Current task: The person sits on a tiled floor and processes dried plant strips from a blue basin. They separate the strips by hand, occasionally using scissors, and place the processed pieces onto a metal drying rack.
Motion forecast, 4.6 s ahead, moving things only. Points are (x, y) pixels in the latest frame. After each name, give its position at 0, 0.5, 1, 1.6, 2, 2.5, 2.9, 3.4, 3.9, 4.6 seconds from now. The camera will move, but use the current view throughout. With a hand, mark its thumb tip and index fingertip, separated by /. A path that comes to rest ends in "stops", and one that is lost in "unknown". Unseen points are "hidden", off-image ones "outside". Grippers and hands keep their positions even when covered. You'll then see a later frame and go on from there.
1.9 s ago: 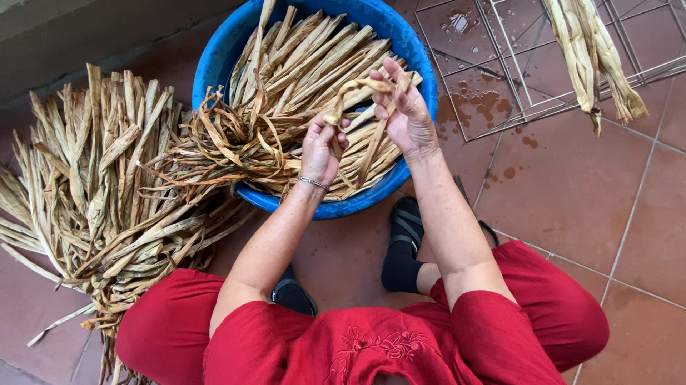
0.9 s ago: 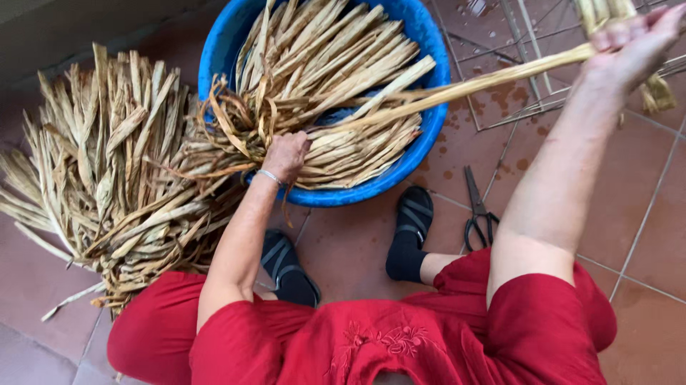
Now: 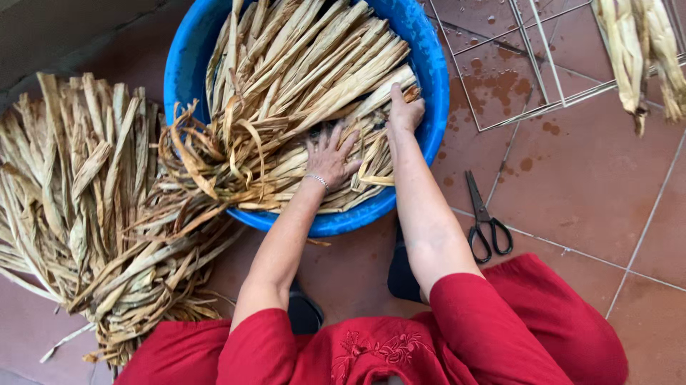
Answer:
small bunch of dried plant strips: (377, 144) (371, 149) (403, 83) (350, 102) (347, 95) (348, 107) (336, 111) (354, 116) (346, 112) (350, 120)
left hand: (362, 161)/(357, 130) (344, 166)/(350, 148) (376, 114)/(366, 92) (325, 100)/(320, 79) (305, 119)/(306, 93) (306, 116)/(303, 120) (298, 105)/(295, 100) (306, 127)/(313, 102) (319, 120)/(322, 134) (326, 130)/(323, 123)
right hand: (393, 84)/(412, 87) (391, 90)/(399, 87) (403, 85)/(418, 66) (365, 123)/(351, 99) (391, 91)/(382, 84) (378, 103)/(380, 101) (360, 123)/(358, 121) (382, 114)/(380, 125) (368, 112)/(358, 102) (368, 121)/(365, 114)

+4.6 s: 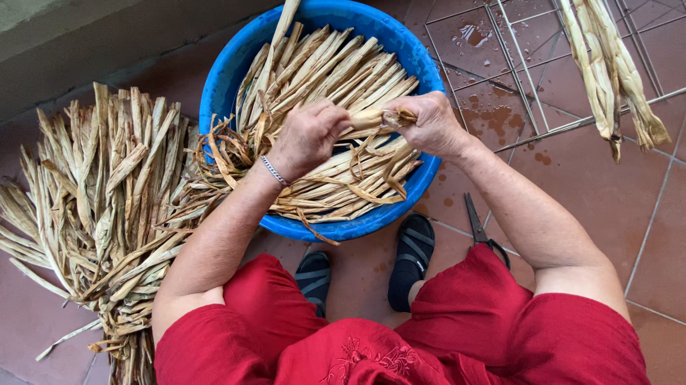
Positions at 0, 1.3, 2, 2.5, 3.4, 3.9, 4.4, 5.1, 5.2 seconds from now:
small bunch of dried plant strips: (369, 119) (376, 95) (414, 86) (401, 72) (434, 83) (454, 106) (423, 111) (368, 130) (371, 118)
left hand: (348, 126)/(346, 119) (342, 103)/(356, 105) (351, 146)/(360, 137) (389, 84)/(397, 94) (397, 119)/(392, 130) (358, 170)/(354, 175) (315, 165)/(312, 159) (342, 146)/(343, 141) (343, 133)/(342, 129)
right hand: (384, 121)/(382, 115) (393, 93)/(394, 88) (473, 32)/(462, 34) (406, 64)/(393, 56) outside/(501, 7) unknown

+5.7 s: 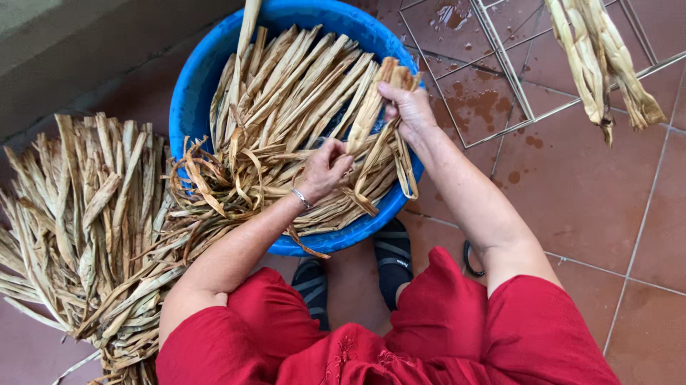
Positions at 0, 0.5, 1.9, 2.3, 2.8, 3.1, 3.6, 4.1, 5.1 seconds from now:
small bunch of dried plant strips: (373, 107) (379, 83) (349, 110) (351, 100) (359, 106) (348, 112) (341, 108) (359, 118) (359, 122)
left hand: (351, 156)/(344, 149) (369, 106)/(367, 91) (341, 132)/(339, 95) (332, 107)/(335, 76) (325, 111)/(329, 92) (319, 102)/(318, 97) (323, 113)/(317, 104) (338, 132)/(336, 135) (355, 132)/(351, 120)
right hand: (381, 85)/(384, 85) (378, 84)/(383, 86) (373, 117)/(359, 106) (391, 116)/(374, 94) (395, 116)/(386, 109) (384, 132)/(370, 122) (374, 129)/(361, 109) (380, 122)/(371, 114) (367, 127)/(363, 120)

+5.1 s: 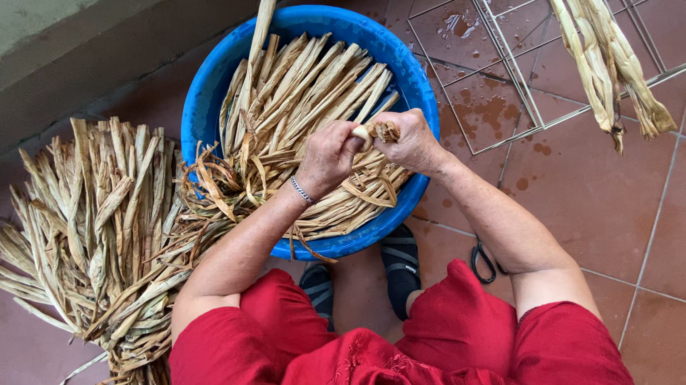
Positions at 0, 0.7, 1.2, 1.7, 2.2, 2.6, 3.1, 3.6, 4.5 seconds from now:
small bunch of dried plant strips: (367, 132) (369, 104) (355, 117) (368, 118) (348, 116) (361, 126) (366, 129) (359, 126) (387, 121)
left hand: (362, 142)/(358, 130) (324, 132)/(325, 126) (325, 132)/(327, 103) (340, 140)/(337, 134) (324, 115)/(317, 108) (342, 133)/(341, 136) (360, 139)/(361, 116) (345, 121)/(347, 119) (344, 157)/(349, 140)
right hand: (374, 136)/(370, 130) (414, 85)/(414, 82) (382, 129)/(372, 117) (386, 113)/(388, 114) (369, 134)/(364, 123) (373, 127)/(374, 122) (371, 130)/(370, 125) (364, 124)/(360, 120) (402, 71)/(390, 65)

